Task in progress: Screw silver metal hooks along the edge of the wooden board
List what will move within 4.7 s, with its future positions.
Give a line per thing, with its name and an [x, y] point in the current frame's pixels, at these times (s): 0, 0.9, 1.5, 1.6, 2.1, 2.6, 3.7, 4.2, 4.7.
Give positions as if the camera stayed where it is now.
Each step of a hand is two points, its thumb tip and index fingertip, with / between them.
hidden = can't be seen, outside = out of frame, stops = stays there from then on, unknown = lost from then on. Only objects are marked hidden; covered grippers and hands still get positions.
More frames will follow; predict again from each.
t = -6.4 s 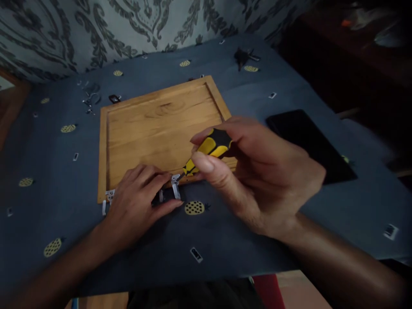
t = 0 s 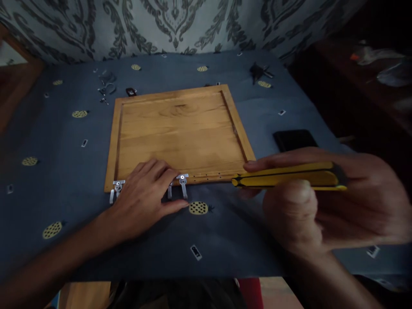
yellow and black screwdriver: hidden [205, 175] [200, 176] [196, 175] [201, 176] [204, 175] [205, 175] [192, 179] [193, 173]
left hand: [184, 198]/[177, 178] [183, 196]/[175, 180] [185, 197]/[175, 181] [185, 197]/[176, 180] [158, 164]/[165, 164] [182, 198]/[176, 177] [186, 198]/[176, 182] [186, 197]/[178, 181] [185, 196]/[180, 181]

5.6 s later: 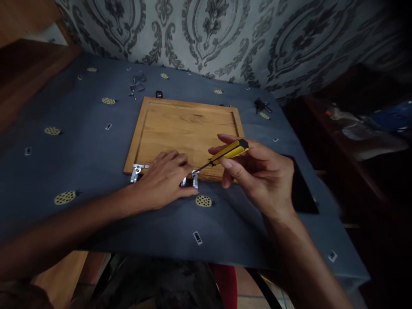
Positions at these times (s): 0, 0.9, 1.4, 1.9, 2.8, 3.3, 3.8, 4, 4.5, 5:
yellow and black screwdriver: [221, 156] [224, 160] [226, 164] [222, 164] [228, 163] [227, 162] [222, 162] [220, 161] [251, 154] [241, 160]
right hand: [217, 159]/[217, 151] [211, 161]/[229, 163] [227, 163]/[220, 144] [216, 162]/[217, 163] [229, 158]/[224, 153] [231, 156]/[227, 150] [221, 158]/[217, 158] [219, 158]/[214, 159] [264, 147]/[250, 144] [255, 151]/[244, 149]

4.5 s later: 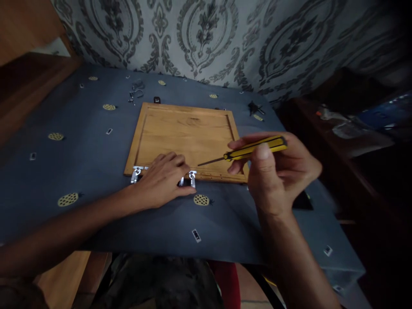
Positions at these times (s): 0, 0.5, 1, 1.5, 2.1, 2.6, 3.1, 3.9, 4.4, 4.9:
yellow and black screwdriver: [241, 153] [232, 159] [211, 149] [208, 156] [208, 154] [210, 154] stops
silver metal hook: hidden hidden hidden hidden hidden hidden [132, 92] [209, 160] [220, 196] [212, 184]
left hand: [193, 191]/[187, 176] [192, 189]/[185, 176] [169, 142]/[165, 138] [109, 97]/[114, 100] [129, 100]/[124, 94] [135, 95]/[131, 88] [135, 89]/[131, 86] [206, 150]/[196, 157] [224, 178]/[212, 183] [205, 186]/[203, 171]
right hand: [249, 145]/[239, 144] [243, 150]/[235, 149] [225, 143]/[223, 135] [229, 142]/[234, 124] [230, 146]/[216, 146] [233, 146]/[216, 148] [232, 146]/[219, 154] [230, 166]/[219, 161] [220, 211]/[219, 213] [213, 189]/[213, 196]

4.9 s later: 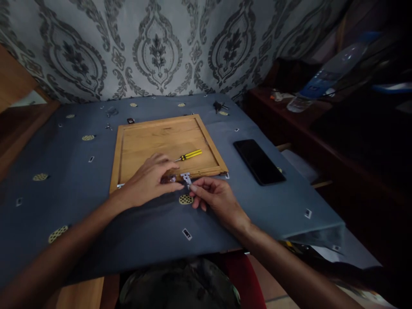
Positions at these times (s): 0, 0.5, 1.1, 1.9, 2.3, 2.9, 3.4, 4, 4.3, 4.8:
left hand: [183, 185]/[180, 172] [185, 194]/[178, 179] [186, 193]/[179, 180] [187, 190]/[179, 180] stops
right hand: [187, 185]/[192, 192] [183, 184]/[188, 193] [182, 185]/[188, 191] [193, 180]/[188, 181] [192, 183]/[182, 175] stops

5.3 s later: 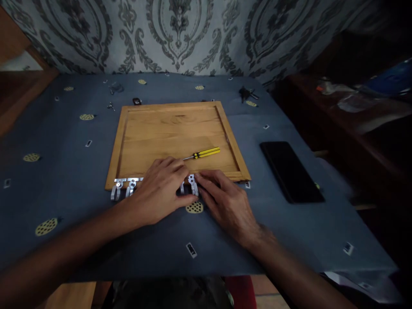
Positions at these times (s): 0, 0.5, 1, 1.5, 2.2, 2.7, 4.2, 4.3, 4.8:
left hand: [193, 195]/[186, 183] [194, 195]/[187, 182] [193, 194]/[185, 182] [193, 194]/[185, 183] [131, 133]/[135, 130] [97, 109]/[91, 104] [122, 116]/[118, 108] [121, 117]/[118, 110] [115, 133]/[112, 127]
right hand: [202, 186]/[191, 177] [202, 187]/[192, 177] [203, 189]/[190, 183] [201, 189]/[190, 186] [199, 190]/[189, 189] [202, 189]/[186, 182] stops

